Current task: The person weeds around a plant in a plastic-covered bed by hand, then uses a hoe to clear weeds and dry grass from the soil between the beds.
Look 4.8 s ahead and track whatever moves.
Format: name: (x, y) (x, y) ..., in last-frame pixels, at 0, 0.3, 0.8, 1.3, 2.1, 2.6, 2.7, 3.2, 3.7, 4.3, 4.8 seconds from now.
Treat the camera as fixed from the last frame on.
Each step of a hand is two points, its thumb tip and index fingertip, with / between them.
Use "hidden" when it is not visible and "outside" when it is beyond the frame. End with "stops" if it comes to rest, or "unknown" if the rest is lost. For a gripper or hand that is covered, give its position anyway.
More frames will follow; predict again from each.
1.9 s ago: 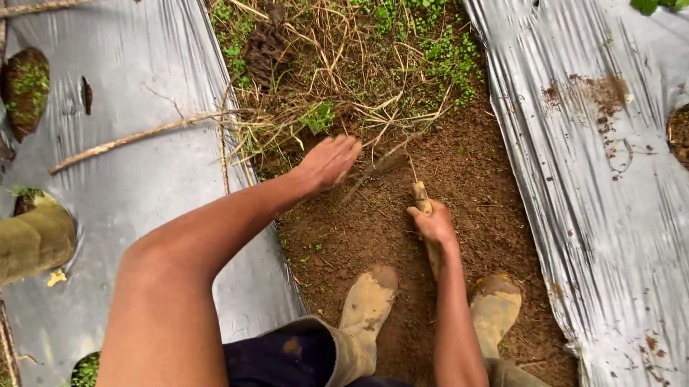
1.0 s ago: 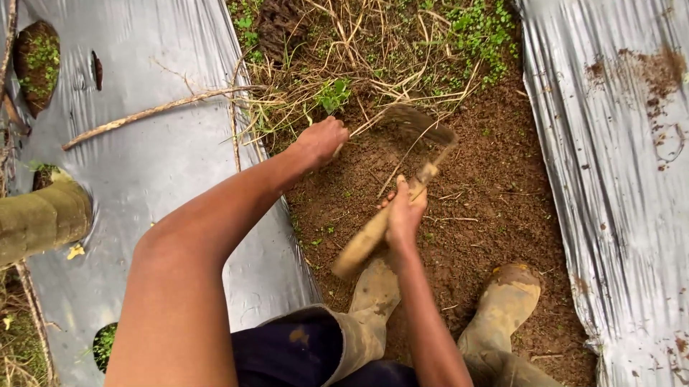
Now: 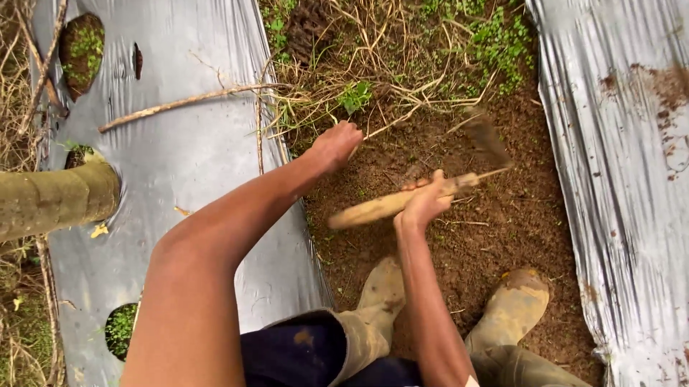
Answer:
small hoe with wooden handle: (448, 188) (346, 215) (434, 173) (442, 180) (445, 188) (461, 167) (455, 156) (425, 137) (430, 136) (466, 158) (512, 146)
left hand: (345, 145)/(347, 150) (349, 152)/(352, 152) (328, 135)/(327, 137) (304, 129)/(307, 133) (442, 157)/(437, 151) (438, 123)/(443, 116) (430, 113)/(438, 108) (372, 89)/(374, 90) (347, 99)/(356, 87) (405, 85)/(415, 84) (487, 62)/(518, 31)
right hand: (438, 173)/(440, 174) (333, 213)/(333, 216) (415, 170)/(415, 172) (427, 193)/(429, 194) (436, 208)/(439, 204) (441, 180)/(448, 186) (435, 171)/(442, 176) (408, 150)/(410, 152) (415, 147)/(419, 147) (454, 148)/(455, 153) (501, 134)/(495, 141)

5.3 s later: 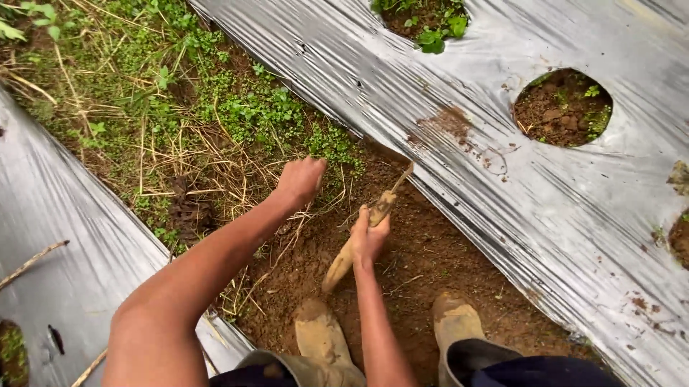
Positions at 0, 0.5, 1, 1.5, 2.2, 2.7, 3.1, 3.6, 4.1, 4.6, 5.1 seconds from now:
small hoe with wooden handle: (380, 209) (383, 216) (358, 216) (364, 208) (373, 202) (381, 201) (377, 201) (371, 204) (378, 204) (394, 202) (387, 203)
left hand: (312, 176)/(319, 174) (315, 189)/(320, 190) (317, 192)/(318, 195) (331, 197)/(332, 201) (322, 199)/(320, 188) (342, 168)/(342, 176) (334, 176)/(337, 188) (338, 179)/(339, 188) (336, 184)/(337, 185) (336, 188)/(336, 194) (332, 181)/(334, 191)
right hand: (364, 210)/(366, 209) (363, 208)/(368, 209) (341, 209)/(346, 211) (349, 208)/(351, 207) (359, 212)/(360, 206) (368, 210)/(370, 207) (363, 206)/(366, 204) (355, 206)/(357, 204) (363, 206)/(365, 206) (375, 204)/(379, 196) (372, 210)/(377, 201)

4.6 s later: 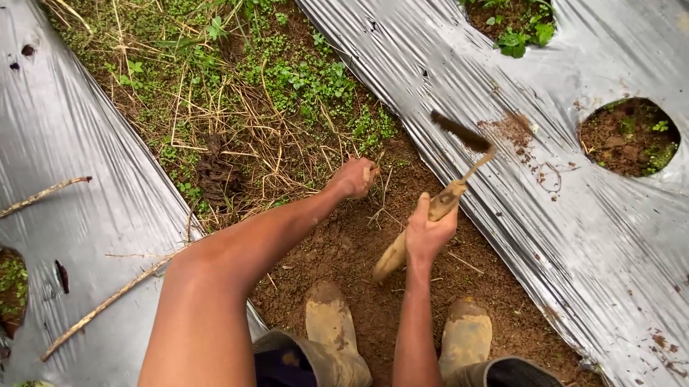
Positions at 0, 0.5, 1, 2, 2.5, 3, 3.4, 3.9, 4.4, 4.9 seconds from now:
small hoe with wooden handle: (445, 201) (434, 201) (419, 200) (399, 207) (400, 224) (388, 232) (372, 239) (407, 228) (422, 217) (338, 248)
left hand: (374, 177)/(373, 183) (373, 169)/(372, 179) (380, 177)/(378, 187) (380, 204)/(373, 212) (308, 207)/(300, 210) (336, 195)/(342, 191) (373, 191)/(368, 170) (378, 181)/(379, 185) (329, 205)/(330, 209) (309, 187)/(309, 185)
right hand: (423, 199)/(430, 192) (417, 205)/(423, 197) (404, 205)/(408, 199) (384, 216)/(390, 211) (383, 217)/(385, 215) (372, 220)/(373, 223) (357, 233)/(358, 233) (393, 216)/(392, 219) (405, 209)/(405, 209) (323, 247)/(324, 248)

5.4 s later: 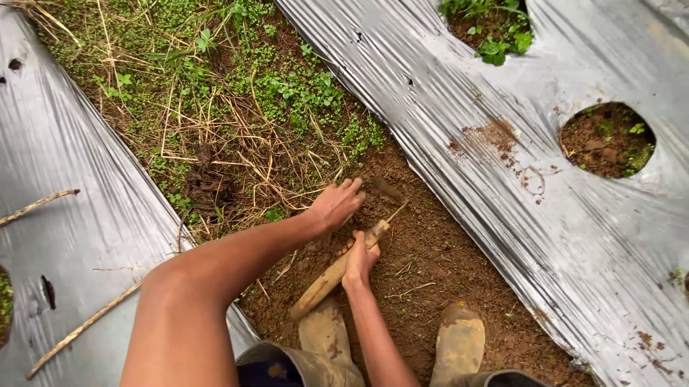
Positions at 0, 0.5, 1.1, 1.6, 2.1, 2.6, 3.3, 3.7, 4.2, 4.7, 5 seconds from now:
small hoe with wooden handle: (370, 238) (393, 228) (369, 215) (341, 222) (325, 252) (378, 231) (391, 229) (416, 208) (394, 216) (394, 204) (393, 194)
left hand: (345, 206)/(358, 198) (336, 188)/(337, 170) (325, 187)/(325, 188) (323, 205)/(325, 209) (311, 208)/(304, 205) (313, 227)/(304, 209) (368, 143)/(377, 134) (362, 157)/(362, 158) (351, 166)/(349, 157) (364, 157)/(361, 166) (368, 154)/(366, 158)
right hand: (355, 232)/(355, 236) (376, 221)/(379, 225) (351, 214)/(355, 215) (327, 227)/(330, 227) (312, 251)/(312, 251) (363, 223)/(366, 227) (376, 226)/(376, 227) (398, 204)/(400, 205) (377, 214)/(377, 213) (379, 205)/(377, 207) (377, 193)/(380, 191)

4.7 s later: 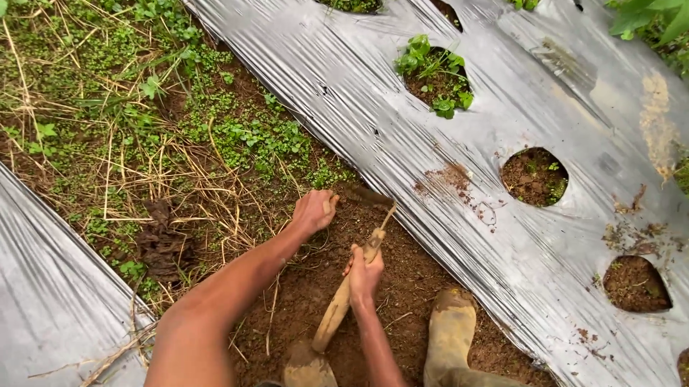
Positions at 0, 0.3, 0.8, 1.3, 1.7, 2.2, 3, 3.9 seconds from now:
small hoe with wooden handle: (371, 246) (371, 237) (363, 243) (365, 247) (366, 247) (381, 242) (403, 233) (404, 236)
left hand: (333, 199)/(329, 208) (337, 197)/(334, 199) (297, 241)/(286, 242) (266, 248)/(264, 249) (308, 227)/(311, 211) (322, 169)/(331, 166) (307, 223)/(307, 226) (347, 193)/(342, 182)
right hand: (357, 249)/(356, 250) (356, 238)/(358, 235) (348, 245)/(348, 245) (349, 246)/(349, 250) (351, 247)/(352, 251) (364, 240)/(364, 241) (385, 230)/(389, 234) (386, 230)/(390, 234)

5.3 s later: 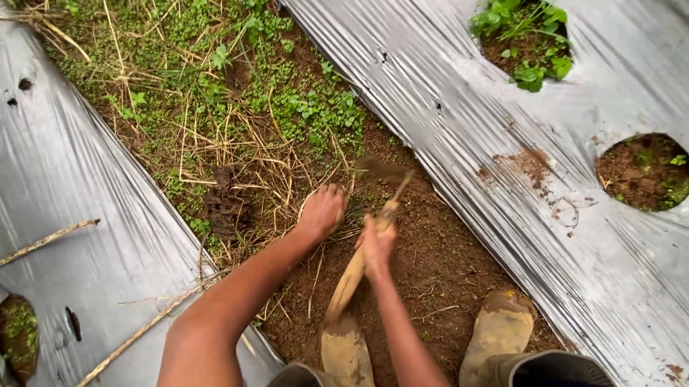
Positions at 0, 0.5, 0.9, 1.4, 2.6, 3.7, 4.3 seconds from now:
small hoe with wooden handle: (384, 217) (370, 228) (382, 231) (337, 261) (408, 270) (340, 270) (307, 274)
left hand: (340, 202)/(337, 200) (322, 211)/(323, 217) (300, 226)/(303, 228) (296, 252)/(290, 234) (320, 249)/(326, 239) (291, 227)/(299, 212) (265, 242)/(267, 239)
right hand: (369, 217)/(370, 218) (354, 226)/(355, 226) (363, 226)/(364, 227) (321, 259)/(324, 262) (393, 254)/(392, 262) (324, 263)/(328, 265) (291, 273)/(294, 274)

